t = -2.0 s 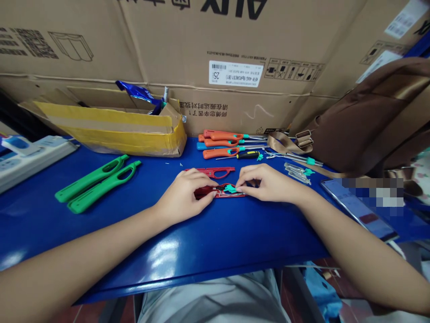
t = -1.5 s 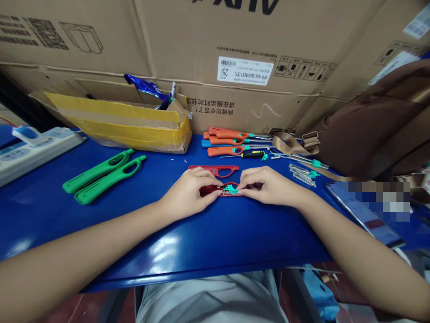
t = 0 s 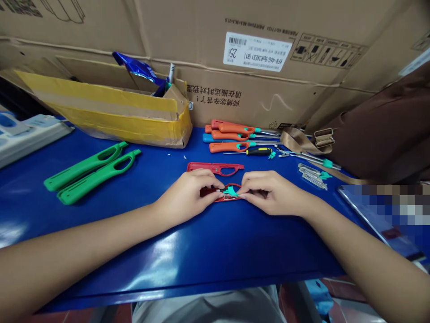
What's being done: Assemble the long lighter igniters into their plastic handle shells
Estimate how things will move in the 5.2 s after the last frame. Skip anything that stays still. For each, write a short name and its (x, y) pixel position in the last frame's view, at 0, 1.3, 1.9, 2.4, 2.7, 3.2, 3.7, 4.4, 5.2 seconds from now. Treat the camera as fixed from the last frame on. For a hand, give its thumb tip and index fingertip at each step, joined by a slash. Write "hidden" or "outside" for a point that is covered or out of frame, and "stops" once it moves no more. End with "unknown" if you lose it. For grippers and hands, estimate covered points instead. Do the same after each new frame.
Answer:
left hand: (222, 193)/(226, 191) (225, 199)/(233, 191) (224, 202)/(235, 189) (224, 200)/(238, 194) (225, 199)/(238, 196) (225, 199)/(238, 198) (224, 199)/(235, 199) (225, 199)/(232, 195) (225, 199)/(231, 199)
right hand: (242, 196)/(240, 202) (237, 195)/(239, 200) (236, 201)/(230, 200) (241, 192)/(245, 188) (245, 198)/(247, 194) (246, 196)/(242, 198) (246, 197)/(242, 200) (248, 197)/(245, 202) (250, 196)/(248, 203)

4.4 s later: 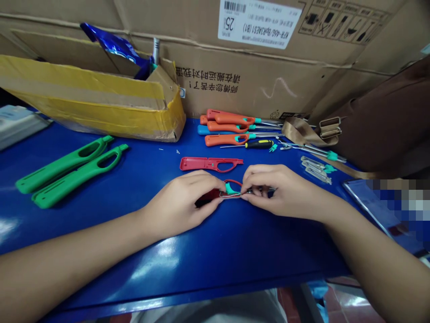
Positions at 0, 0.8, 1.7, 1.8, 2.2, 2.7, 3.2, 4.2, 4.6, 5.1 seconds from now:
small teal plastic piece: (273, 148) (273, 148) (273, 148) (273, 148) (273, 148) (279, 152) (261, 166) (288, 154) stops
left hand: (222, 198)/(229, 194) (221, 198)/(228, 198) (221, 198)/(229, 196) (222, 197)/(229, 196) (219, 195)/(227, 194) (220, 195)/(229, 195) (217, 189)/(225, 187) stops
right hand: (247, 196)/(244, 201) (249, 195)/(247, 202) (249, 189)/(249, 194) (252, 183)/(251, 188) (278, 156)/(277, 154) (278, 155)/(274, 152) (261, 170)/(259, 168) (308, 154)/(303, 153) (321, 169)/(314, 169) (314, 178)/(313, 177)

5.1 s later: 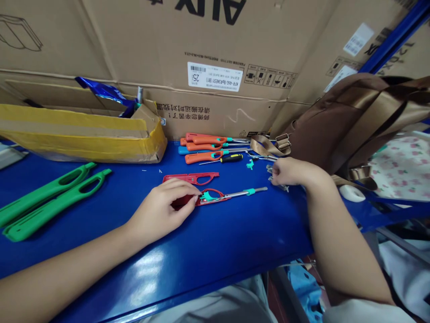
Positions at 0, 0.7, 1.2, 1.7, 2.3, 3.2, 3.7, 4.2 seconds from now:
clear lighter fuel tank: (274, 179) (206, 193) (204, 198) (206, 191) (197, 190) (197, 196) (190, 198) (189, 198)
left hand: (196, 198)/(201, 197) (204, 203)/(204, 196) (204, 203)/(204, 201) (202, 199)/(201, 191) (198, 195)/(199, 191) (199, 199)/(203, 196) (194, 202)/(195, 198) (195, 202)/(195, 197)
right hand: (276, 182)/(275, 181) (209, 194)/(202, 191) (207, 199)/(201, 196) (212, 195)/(210, 192) (210, 192)/(212, 190) (209, 199)/(208, 191) (208, 200)/(209, 202) (207, 199)/(209, 200)

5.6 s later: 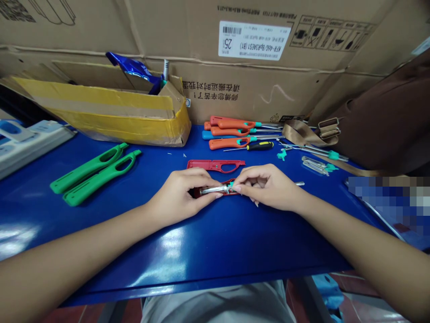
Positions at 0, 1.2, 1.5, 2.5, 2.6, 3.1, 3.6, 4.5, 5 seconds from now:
right hand: (233, 189)/(234, 192) (232, 192)/(233, 196) (232, 192)/(232, 197) (231, 190)/(235, 191) (232, 190)/(236, 191) (231, 190)/(234, 192) (231, 189)/(232, 192) (232, 185)/(233, 190) (235, 196)/(225, 186)

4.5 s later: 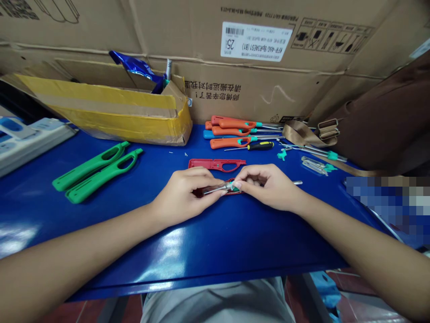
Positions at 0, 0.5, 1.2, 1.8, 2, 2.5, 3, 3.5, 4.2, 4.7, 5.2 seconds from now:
left hand: (225, 192)/(229, 186) (218, 196)/(223, 190) (214, 193)/(220, 192) (212, 193)/(218, 191) (207, 192)/(213, 190) (197, 188)/(201, 189) (208, 197)/(218, 193) (209, 195)/(219, 193) (211, 195)/(221, 192) (211, 194)/(217, 192) (212, 192)/(212, 191)
right hand: (233, 184)/(234, 189) (236, 194)/(226, 185) (241, 191)/(228, 186) (248, 192)/(231, 186) (246, 193)/(231, 186) (244, 197)/(225, 185) (242, 210)/(219, 192) (244, 212)/(220, 191) (244, 203)/(222, 189) (244, 205)/(219, 192) (241, 200)/(221, 188)

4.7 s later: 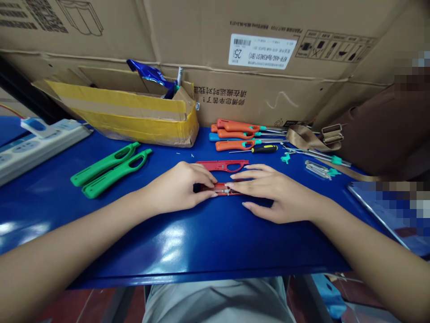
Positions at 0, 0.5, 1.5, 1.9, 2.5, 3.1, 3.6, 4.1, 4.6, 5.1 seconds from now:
red handle shell with igniter rod: (228, 190) (229, 189) (227, 189) (227, 188) (230, 186) (231, 185) (236, 186) stops
red handle shell cover: (222, 165) (222, 165) (222, 165) (222, 165) (222, 165) (222, 165) (224, 166) (233, 162) (235, 174) (234, 179)
left hand: (216, 193)/(222, 192) (217, 191)/(217, 191) (217, 191)/(217, 192) (217, 190)/(218, 190) (216, 195)/(227, 190) (214, 193)/(235, 190) (222, 195)/(238, 189) (213, 176)/(226, 163) (218, 185)/(223, 171) (218, 192)/(223, 178)
right hand: (248, 205)/(225, 192) (245, 200)/(226, 188) (246, 206)/(228, 195) (246, 202)/(230, 191) (250, 185)/(235, 175) (245, 185)/(235, 182) (251, 171)/(240, 172) (252, 166)/(253, 166) (254, 166)/(246, 159) (247, 187)/(239, 169)

